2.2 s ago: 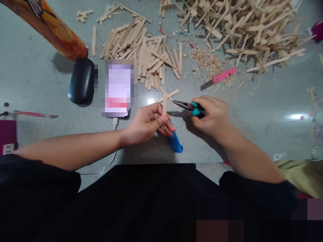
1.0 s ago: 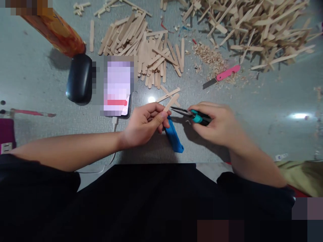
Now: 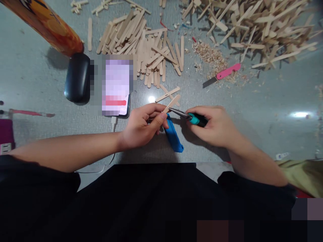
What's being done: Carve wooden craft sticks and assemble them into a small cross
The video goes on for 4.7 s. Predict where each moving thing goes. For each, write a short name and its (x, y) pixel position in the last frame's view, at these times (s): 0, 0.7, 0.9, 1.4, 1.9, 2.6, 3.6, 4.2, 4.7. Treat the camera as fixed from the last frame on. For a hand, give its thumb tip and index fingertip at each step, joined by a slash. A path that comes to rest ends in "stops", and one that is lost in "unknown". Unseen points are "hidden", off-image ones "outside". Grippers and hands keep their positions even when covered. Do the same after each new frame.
wooden craft stick: (169, 107) (169, 108) (170, 108) (170, 110) (168, 111) (164, 113) (168, 111) (167, 108) (169, 107)
left hand: (170, 114)/(170, 115) (173, 114)/(168, 117) (174, 116)/(167, 118) (176, 118)/(167, 119) (173, 119)/(165, 123) (171, 121)/(165, 124) (176, 118)/(163, 120) (175, 114)/(165, 119) (175, 115)/(166, 120)
right hand: (191, 125)/(185, 122) (190, 123)/(187, 122) (190, 123)/(185, 121) (192, 123)/(187, 119) (190, 121)/(186, 116) (188, 124)/(182, 119) (191, 122)/(186, 116) (184, 121)/(185, 117) (190, 121)/(188, 119)

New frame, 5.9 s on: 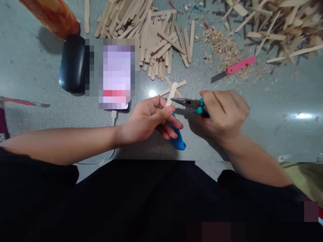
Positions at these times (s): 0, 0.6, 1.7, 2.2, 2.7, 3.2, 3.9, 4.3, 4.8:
teal-handled needle-nose pliers: (195, 105) (196, 106) (196, 108) (200, 104) (219, 102) (222, 103) (234, 90) outside (192, 116)
wooden craft stick: (171, 98) (172, 99) (173, 99) (173, 99) (183, 118) (185, 115) (188, 107) outside hidden
left hand: (182, 106)/(168, 112) (182, 106)/(167, 111) (183, 107)/(169, 112) (183, 107)/(169, 113) (183, 126)/(174, 129) (182, 122)/(172, 127) (178, 120)/(176, 120) (174, 134)/(175, 134) (164, 112)/(165, 115)
right hand: (197, 107)/(195, 96) (201, 110)/(195, 99) (192, 113)/(192, 109) (193, 110)/(196, 107) (190, 115)/(195, 112) (191, 110)/(198, 112) (204, 98)/(209, 97) outside (177, 122)/(186, 116)

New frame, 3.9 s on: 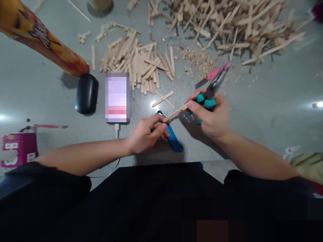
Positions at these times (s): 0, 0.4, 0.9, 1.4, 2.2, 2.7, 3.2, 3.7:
teal-handled needle-nose pliers: (209, 94) (205, 4) (182, 120) (182, 138) (233, 89) (200, 93) (193, 97) (193, 98)
blue utility knife: (172, 135) (172, 135) (172, 135) (176, 127) (213, 97) (230, 104) stops
wooden craft stick: (177, 112) (169, 16) hidden hidden hidden hidden hidden hidden
wooden craft stick: hidden hidden hidden hidden hidden (160, 58) (171, 133) (162, 107)
left hand: (169, 125)/(170, 125) (170, 137)/(171, 138) (155, 119)/(158, 122) (150, 106)/(150, 105) (146, 67)/(151, 65) (144, 66)/(147, 69) (163, 129)/(162, 130) (149, 115)/(151, 117)
right hand: (187, 104)/(191, 102) (179, 16)/(187, 23) (170, 126)/(177, 120) (185, 142)/(184, 137) (222, 97)/(224, 88) (200, 102)/(199, 96) (190, 103)/(194, 97) (188, 104)/(193, 96)

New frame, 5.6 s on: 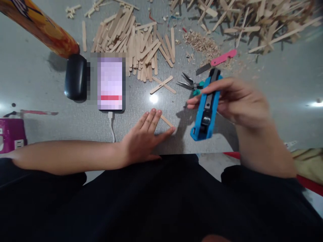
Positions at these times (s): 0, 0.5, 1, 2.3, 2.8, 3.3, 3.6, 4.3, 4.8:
blue utility knife: (207, 108) (190, 121) (189, 122) hidden (206, 125) (200, 125) stops
wooden craft stick: (165, 120) (165, 119) (165, 118) (166, 115) stops
left hand: (158, 158)/(174, 127) (159, 158)/(173, 127) (159, 158)/(173, 127) (162, 155)/(176, 121) stops
right hand: (210, 109)/(204, 93) (183, 139)/(180, 117) (185, 140)/(178, 127) unknown

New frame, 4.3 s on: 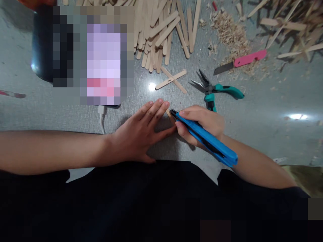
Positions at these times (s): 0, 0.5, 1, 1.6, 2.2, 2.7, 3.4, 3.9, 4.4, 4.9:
blue utility knife: (206, 137) (206, 139) (202, 145) (201, 146) (201, 147) (201, 151) (193, 152) (201, 155) (192, 150) (192, 150)
wooden craft stick: (170, 115) (169, 115) (169, 115) (169, 115) (168, 116) (168, 117) (160, 118) (162, 119) stops
left hand: (154, 160)/(176, 124) (155, 160)/(178, 123) (153, 158)/(176, 123) (152, 157)/(177, 123) (149, 160)/(176, 122) (150, 160)/(177, 123) (149, 160)/(173, 126) (157, 152)/(175, 124) (157, 140)/(172, 124) (156, 137)/(172, 123)
right hand: (177, 124)/(176, 120) (177, 125)/(176, 120) (176, 126)/(177, 125) (178, 127)/(177, 127) (179, 127)/(179, 129) (181, 129)/(179, 131) (175, 130)/(174, 133) (179, 134)/(178, 136) (175, 128)/(173, 131) (173, 128)/(172, 131)

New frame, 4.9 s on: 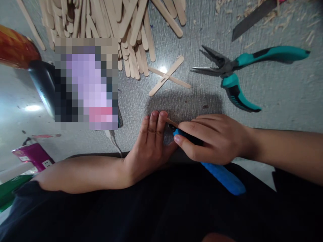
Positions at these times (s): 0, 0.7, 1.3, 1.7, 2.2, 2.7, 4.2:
blue utility knife: (210, 164) (210, 164) (212, 163) (211, 163) (212, 164) (214, 165) (217, 161)
left hand: (169, 143)/(181, 128) (171, 144)/(182, 127) (175, 145)/(183, 126) (175, 145)/(183, 126) (172, 144)/(184, 126) (178, 146)/(185, 124) (177, 151)/(188, 129)

